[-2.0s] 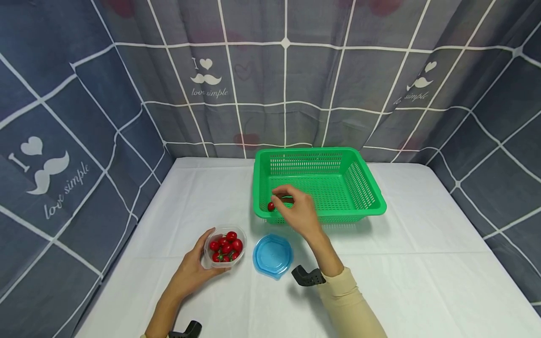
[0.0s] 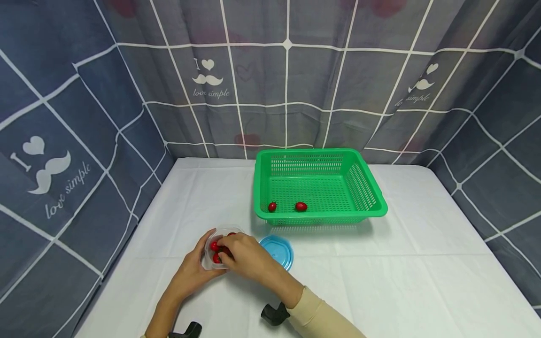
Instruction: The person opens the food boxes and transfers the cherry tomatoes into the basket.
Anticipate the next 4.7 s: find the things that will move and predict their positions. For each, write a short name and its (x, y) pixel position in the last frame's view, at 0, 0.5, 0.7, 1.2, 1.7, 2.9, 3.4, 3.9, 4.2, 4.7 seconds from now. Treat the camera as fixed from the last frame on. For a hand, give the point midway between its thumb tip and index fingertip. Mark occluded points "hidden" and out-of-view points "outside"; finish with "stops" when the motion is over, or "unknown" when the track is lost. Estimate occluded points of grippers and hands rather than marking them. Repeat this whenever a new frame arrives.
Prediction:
small red cherry tomato: (215, 247) (214, 251) (215, 254) (218, 257) (223, 244) (285, 192) (304, 185) (302, 201) hidden hidden
right hand: (215, 253) (212, 252) (211, 255) (210, 262) (215, 250) (281, 194) (301, 185) (302, 186) (297, 188) (272, 198)

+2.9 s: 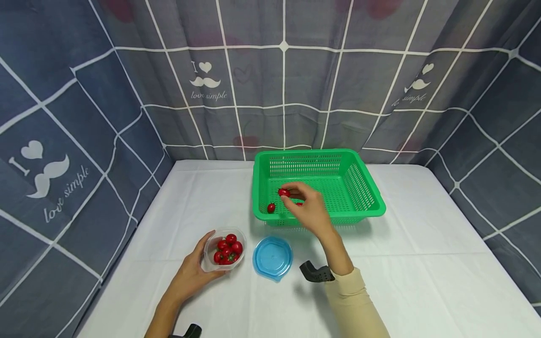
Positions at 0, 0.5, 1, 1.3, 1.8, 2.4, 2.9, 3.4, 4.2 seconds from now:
small red cherry tomato: (283, 192) (303, 186) (300, 202) hidden hidden hidden hidden hidden hidden
right hand: (280, 195) (299, 186) (300, 186) (295, 189) (270, 199) (235, 225) (225, 238) (219, 242) (213, 250)

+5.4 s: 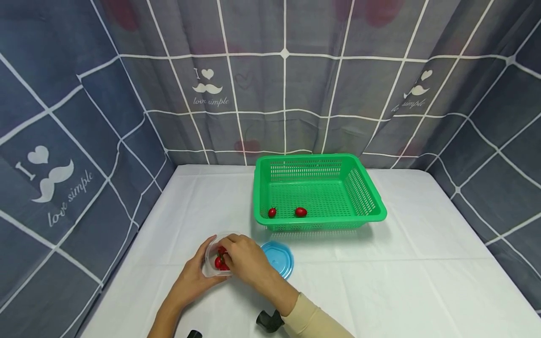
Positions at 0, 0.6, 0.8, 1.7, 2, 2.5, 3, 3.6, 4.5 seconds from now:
round cherry tomato with green stem: hidden (229, 252) (233, 250) (364, 319) stops
right hand: (219, 254) (216, 253) (216, 249) (242, 228) (245, 227) (249, 224) (256, 221) (251, 225) (217, 256)

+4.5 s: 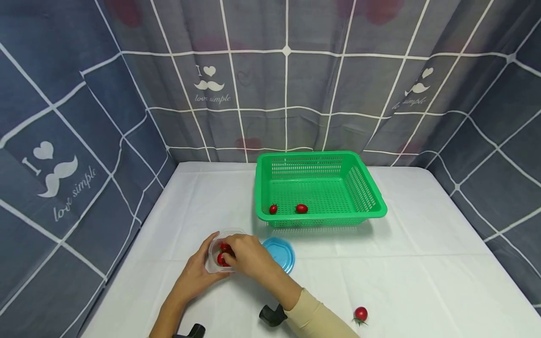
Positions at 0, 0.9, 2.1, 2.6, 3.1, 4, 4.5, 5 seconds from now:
small cherry tomato with green stem: hidden (227, 247) (254, 213) (276, 199) (301, 193) (291, 213) stops
right hand: (220, 252) (217, 249) (252, 211) (276, 197) (301, 190) (309, 195) (331, 223) (349, 272)

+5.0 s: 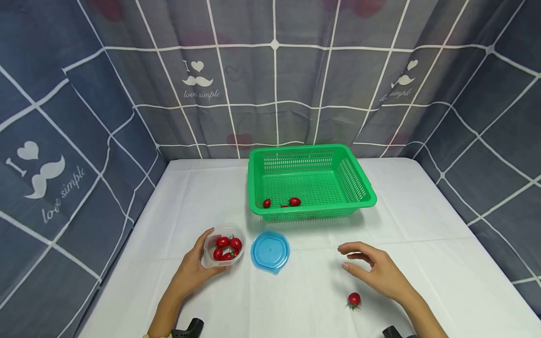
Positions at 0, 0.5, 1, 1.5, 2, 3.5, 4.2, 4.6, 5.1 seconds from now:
round cherry tomato with green stem: (354, 300) (354, 300) (357, 298) (354, 289) (344, 253) (309, 198) (300, 206) stops
right hand: (341, 261) (352, 296) (353, 303) (351, 293) (341, 257) (308, 188) (251, 211) (222, 233) (214, 246)

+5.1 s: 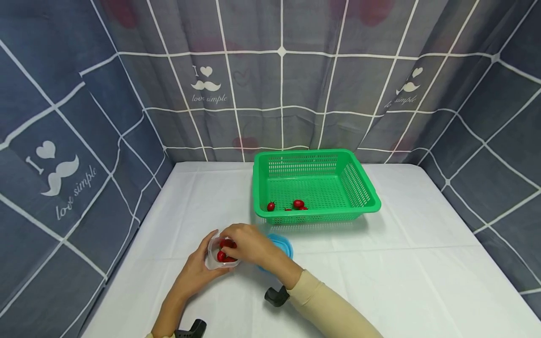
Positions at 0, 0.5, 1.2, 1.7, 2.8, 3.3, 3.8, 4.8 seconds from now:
plump red cherry tomato: (226, 243) (224, 245) hidden hidden (225, 237) (227, 236) (230, 233) (248, 212)
right hand: (218, 247) (220, 249) (221, 247) (220, 249) (222, 243) (224, 243) (227, 238) (244, 217)

